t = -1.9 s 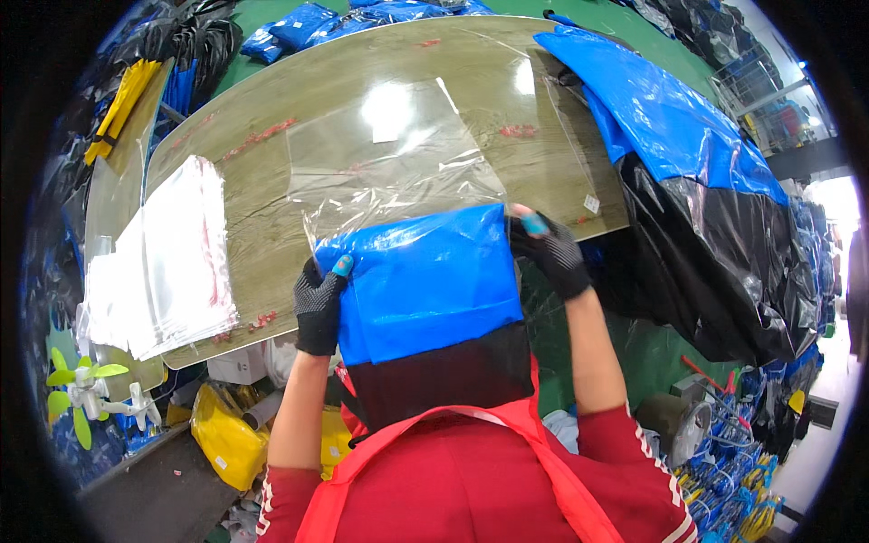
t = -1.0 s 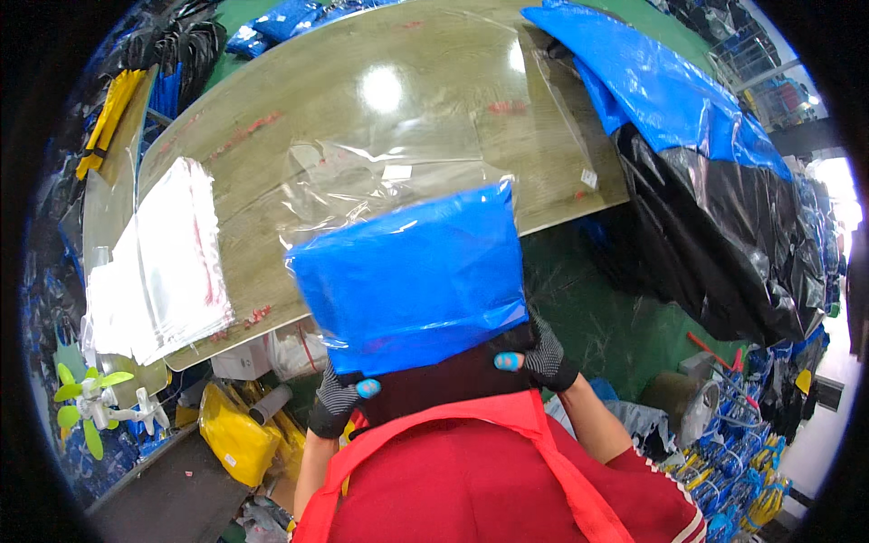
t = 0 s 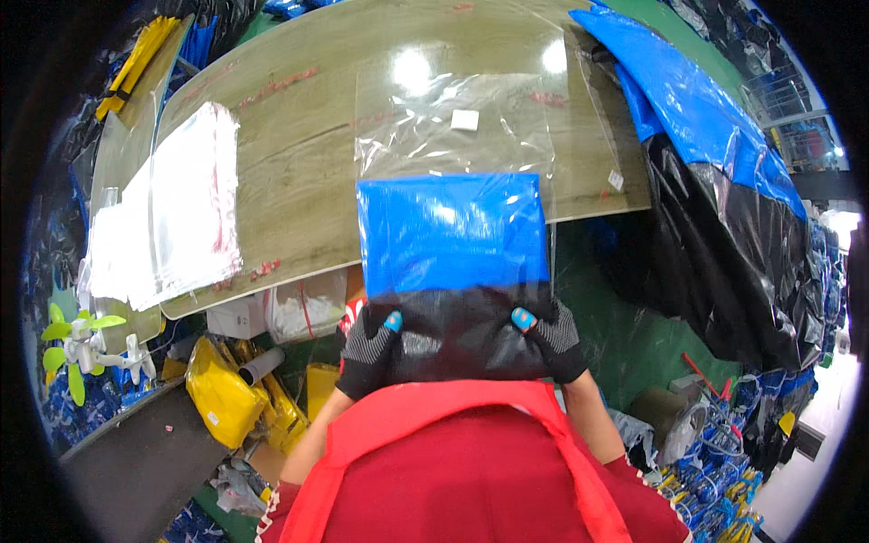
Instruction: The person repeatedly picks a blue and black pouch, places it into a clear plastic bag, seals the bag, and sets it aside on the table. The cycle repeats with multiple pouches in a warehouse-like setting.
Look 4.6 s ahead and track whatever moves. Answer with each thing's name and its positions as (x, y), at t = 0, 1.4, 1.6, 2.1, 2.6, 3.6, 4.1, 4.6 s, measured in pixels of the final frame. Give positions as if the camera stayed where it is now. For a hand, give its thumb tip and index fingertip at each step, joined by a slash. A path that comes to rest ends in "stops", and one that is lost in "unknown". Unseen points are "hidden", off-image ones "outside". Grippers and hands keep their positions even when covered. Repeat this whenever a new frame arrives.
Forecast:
blue and black pouch: (455, 276) (459, 276) (444, 276) (437, 281) (441, 275) (434, 147) (482, 164) (522, 49)
clear plastic bag: (455, 204) (456, 204) (444, 211) (431, 245) (440, 231) (376, 123) (404, 113) outside
left hand: (390, 319)/(386, 298) (362, 273)/(368, 248) (330, 265)/(336, 264) (370, 302)/(366, 270) (350, 303)/(349, 274) (458, 258)/(456, 252) (477, 215)/(515, 151) (474, 152)/(456, 132)
right hand: (516, 319)/(513, 297) (516, 280)/(509, 256) (514, 280)/(507, 246) (498, 325)/(501, 280) (512, 303)/(513, 283) (569, 195)/(589, 166) (510, 229)/(549, 171) (675, 151)/(646, 114)

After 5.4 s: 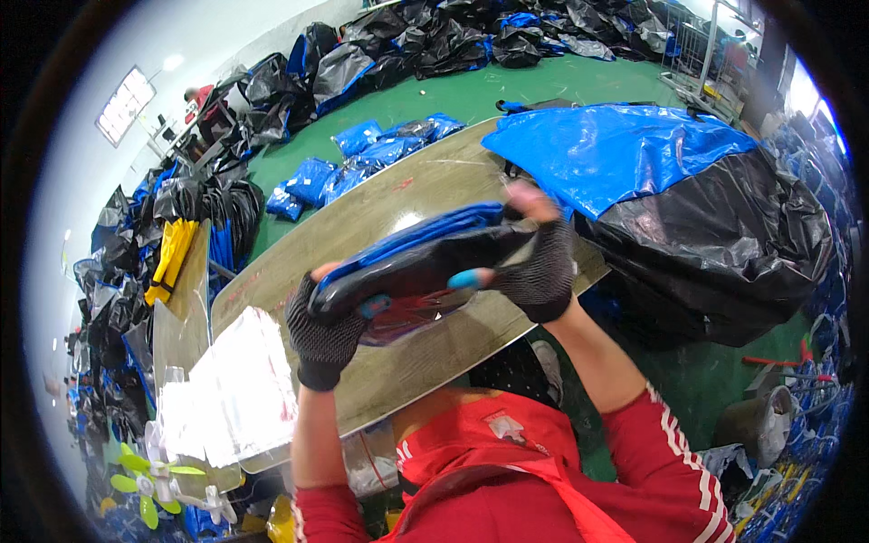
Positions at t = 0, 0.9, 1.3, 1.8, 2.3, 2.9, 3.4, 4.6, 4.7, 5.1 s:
blue and black pouch: (414, 269) (355, 246) (371, 364) (418, 388) (378, 380) (381, 379) (403, 371) (384, 134) (384, 134) hidden
clear plastic bag: (414, 278) (351, 246) (352, 313) (409, 361) (372, 353) (375, 354) (393, 347) (384, 134) (384, 134) hidden
blue and black pouch: (659, 197) (659, 197) (659, 197) (659, 197) (659, 197) (659, 197) (659, 197) (614, 181) (592, 234) (508, 281)
left hand: (377, 307)/(345, 274) (258, 271)/(256, 257) (175, 309)/(193, 290) (338, 303)/(353, 303) (341, 312)/(354, 302) (346, 316)/(354, 308) (316, 318)/(336, 317) (356, 270)/(377, 261) (349, 254)/(366, 250) (283, 292)/(288, 276)
right hand: (468, 275)/(490, 204) (464, 162)/(444, 139) (496, 130)/(471, 104) (386, 273)/(381, 271) (377, 226)/(378, 219) (363, 292)/(359, 287) (471, 240)/(469, 242) (608, 270)/(582, 224) (583, 434)/(551, 399) (526, 376)/(516, 355)

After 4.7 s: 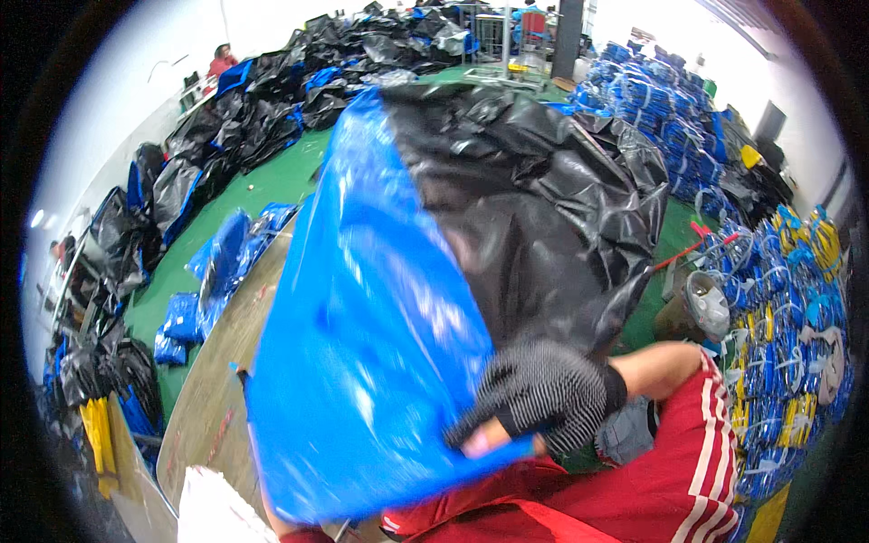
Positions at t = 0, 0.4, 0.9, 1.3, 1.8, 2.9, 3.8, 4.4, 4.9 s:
blue and black pouch: (441, 265) (388, 346) (306, 419) (297, 395) (327, 426) (326, 431) (328, 419) (304, 454) (320, 444)
left hand: (245, 381)/(258, 370) (209, 443)/(205, 426) (230, 535)/(216, 542) (355, 407)/(323, 380) (337, 437)/(317, 409) (370, 410)/(352, 376) (366, 422)/(353, 400) outside (249, 518)/(228, 512)
right hand: (515, 442)/(468, 433) (447, 415)/(429, 402) (410, 226)/(424, 220) (287, 261)/(289, 227) (442, 372)/(418, 372) (376, 295)/(366, 277) (361, 347)/(368, 333) (373, 323)/(381, 310) (373, 328)/(383, 312)

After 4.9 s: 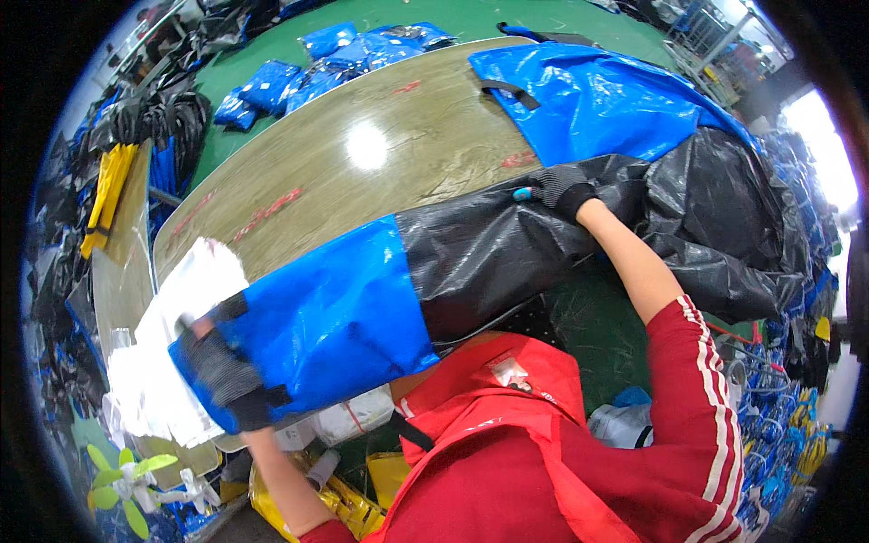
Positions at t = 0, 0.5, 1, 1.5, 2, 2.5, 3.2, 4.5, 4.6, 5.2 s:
blue and black pouch: (414, 282) (437, 275) (442, 271) (421, 291) (418, 298) (405, 302) (484, 244) (451, 259) (453, 259) (482, 236)
clear plastic bag: hidden hidden hidden hidden hidden hidden hidden (207, 352) (207, 352) (328, 295)
left hand: (256, 333)/(231, 316) (485, 275)/(457, 219) (515, 276)/(481, 209) (524, 370)/(536, 338) (343, 336)/(326, 299) (256, 397)/(271, 385) (536, 210)/(531, 209) (342, 243)/(334, 227) (305, 244)/(301, 238) (374, 288)/(361, 289)
right hand: (517, 192)/(530, 184) (541, 222)/(540, 191) (580, 207)/(584, 202) (495, 301)/(486, 234) (398, 310)/(392, 252) (382, 320)/(365, 284) (518, 370)/(518, 357) (514, 255)/(495, 242) (516, 256)/(496, 244) (548, 235)/(534, 218)

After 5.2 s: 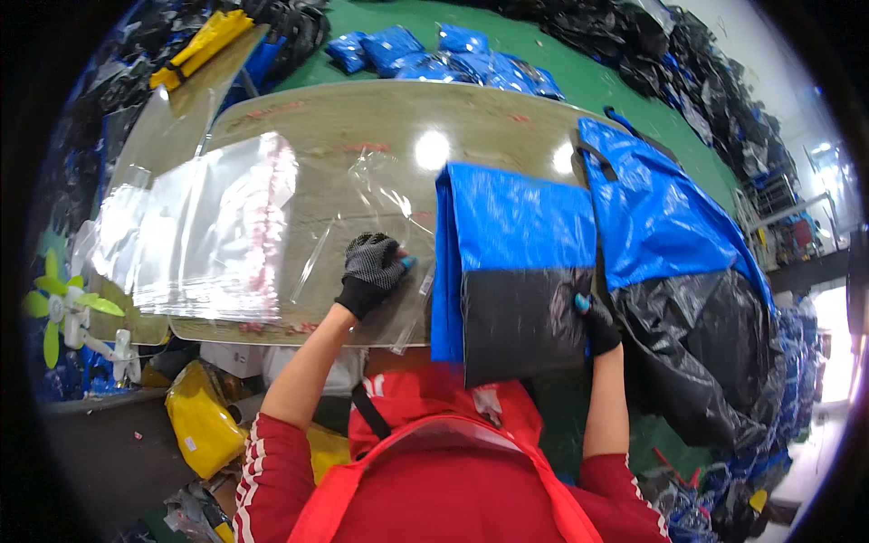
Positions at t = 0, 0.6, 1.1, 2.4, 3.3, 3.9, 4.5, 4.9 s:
blue and black pouch: (516, 271) (517, 291) (512, 291) (422, 354) (435, 357) (443, 363) stops
clear plastic bag: (369, 244) (382, 254) (387, 254) (441, 219) (457, 223) (473, 231) (482, 243) (470, 258)
left hand: (405, 264)/(393, 259) (403, 260)/(399, 259) (404, 260)/(397, 254) (391, 298)/(392, 275) (370, 263)/(372, 263) (386, 281)/(385, 271) (386, 307)/(379, 292) (400, 389)/(383, 334)
right hand: (573, 297)/(566, 279) (579, 299)/(572, 286) (574, 302)/(563, 294) (496, 259)/(484, 262) (528, 302)/(527, 296) (553, 309)/(538, 298) (554, 343)/(541, 344) (492, 412)/(508, 368)

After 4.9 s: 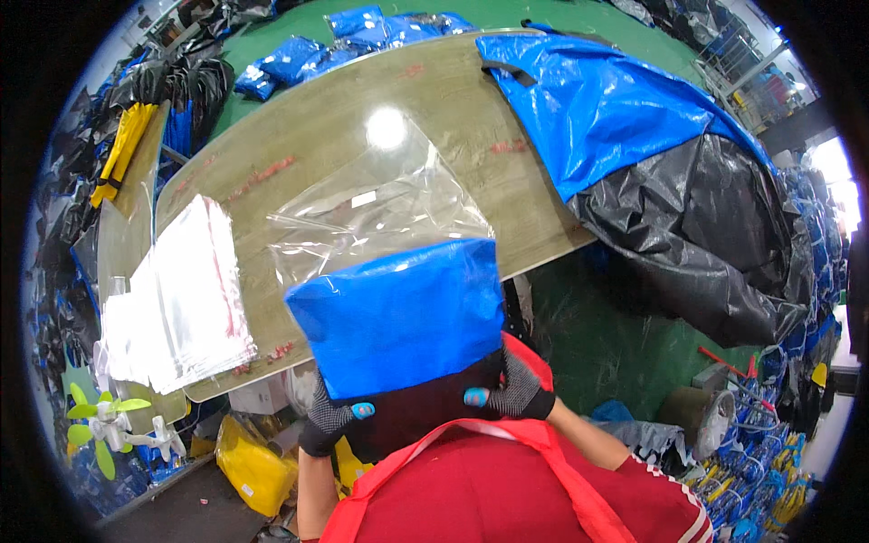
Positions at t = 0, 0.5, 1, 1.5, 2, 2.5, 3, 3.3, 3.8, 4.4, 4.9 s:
blue and black pouch: (405, 346) (444, 329) (441, 335) (436, 310) (432, 335) (436, 330) (436, 321) (430, 327) (432, 326) (433, 328) (417, 269)
clear plastic bag: (384, 231) (414, 189) (415, 225) (431, 228) (427, 227) (412, 231) (406, 206) (401, 215) (413, 258) (431, 260) (370, 250)
left hand: (372, 382)/(345, 333) (320, 278)/(335, 280) (388, 344)/(369, 306) (382, 381)/(371, 353) (382, 308)/(366, 274) (383, 359)/(357, 333) (436, 296)/(407, 249) (339, 269)/(318, 250) (366, 330)/(353, 307) (346, 326)/(363, 314) (419, 379)/(417, 368)
right hand: (468, 378)/(475, 325) (516, 251)/(514, 262) (504, 334)/(499, 318) (492, 383)/(488, 361) (482, 303)/(481, 273) (498, 348)/(509, 305) (452, 295)/(471, 236) (470, 260)/(484, 222) (482, 280)/(488, 261) (501, 353)/(491, 331) (505, 367)/(521, 287)

